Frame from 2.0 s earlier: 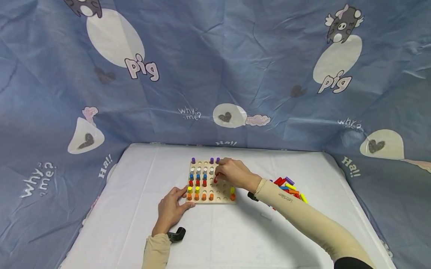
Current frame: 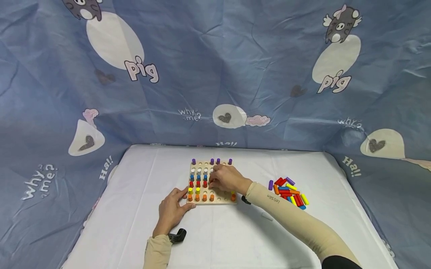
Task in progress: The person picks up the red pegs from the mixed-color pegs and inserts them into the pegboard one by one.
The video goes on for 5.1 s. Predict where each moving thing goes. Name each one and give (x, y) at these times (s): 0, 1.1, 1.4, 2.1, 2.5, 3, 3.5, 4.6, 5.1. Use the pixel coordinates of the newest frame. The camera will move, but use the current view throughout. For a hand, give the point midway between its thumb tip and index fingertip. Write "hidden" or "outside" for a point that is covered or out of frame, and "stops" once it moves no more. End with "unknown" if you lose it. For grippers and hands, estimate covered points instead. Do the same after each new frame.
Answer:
red peg: (284, 193) (284, 193) (284, 193) (276, 198) (276, 198) (275, 197) (274, 195) (256, 179) (241, 176)
right hand: (206, 185) (238, 177) (257, 183) (271, 199) (270, 200) (269, 199) (268, 199) (252, 181) (236, 175)

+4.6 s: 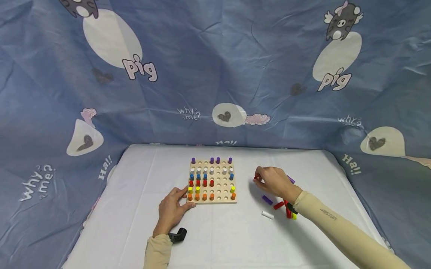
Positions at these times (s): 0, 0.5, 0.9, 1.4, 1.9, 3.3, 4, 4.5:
red peg: (257, 178) (241, 175) (231, 177) (221, 181) stops
right hand: (252, 180) (236, 175) (226, 175) (216, 180) (214, 179) (214, 182) (243, 172) (275, 173)

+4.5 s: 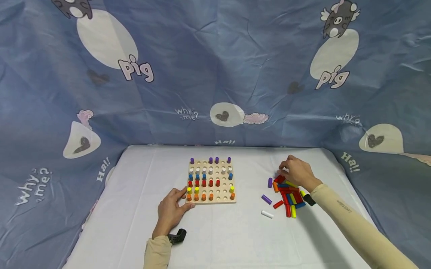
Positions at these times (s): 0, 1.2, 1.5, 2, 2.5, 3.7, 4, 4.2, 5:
red peg: (277, 179) (274, 177) (271, 173) (271, 168) (258, 165) (225, 182) stops
right hand: (274, 172) (271, 175) (267, 174) (263, 171) (251, 166) (221, 180) (221, 181) (220, 181) (218, 184)

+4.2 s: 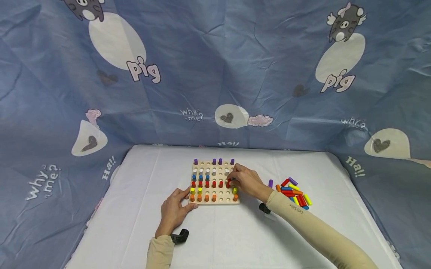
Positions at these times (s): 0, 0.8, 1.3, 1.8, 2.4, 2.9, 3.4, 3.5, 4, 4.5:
red peg: (285, 182) (285, 182) (285, 182) (284, 183) (283, 184) (282, 183) (279, 181) (278, 181) (270, 175) (263, 177)
right hand: (224, 182) (222, 185) (227, 177) (262, 176) (277, 184) (276, 184) (274, 182) (272, 181) (265, 177) (256, 179)

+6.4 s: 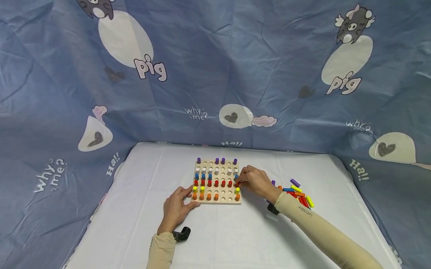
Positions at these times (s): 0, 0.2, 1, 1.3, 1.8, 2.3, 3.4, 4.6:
red peg: (291, 194) (291, 194) (291, 194) (291, 194) (291, 194) (291, 194) (288, 190) (273, 175)
right hand: (233, 183) (232, 184) (231, 184) (231, 181) (261, 177) (282, 192) (280, 193) (266, 179)

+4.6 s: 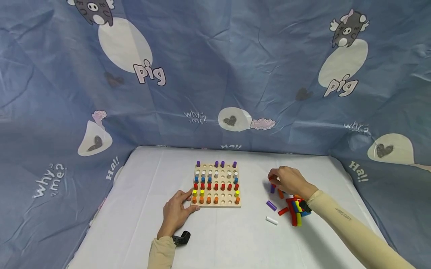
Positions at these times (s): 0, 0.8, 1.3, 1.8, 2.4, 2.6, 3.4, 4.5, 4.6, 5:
red peg: (273, 177) (247, 167) (226, 166) (210, 165) (200, 165) stops
right hand: (266, 181) (239, 170) (220, 166) (205, 164) (195, 164) (194, 165) (192, 166) (194, 166) (194, 166) (192, 170)

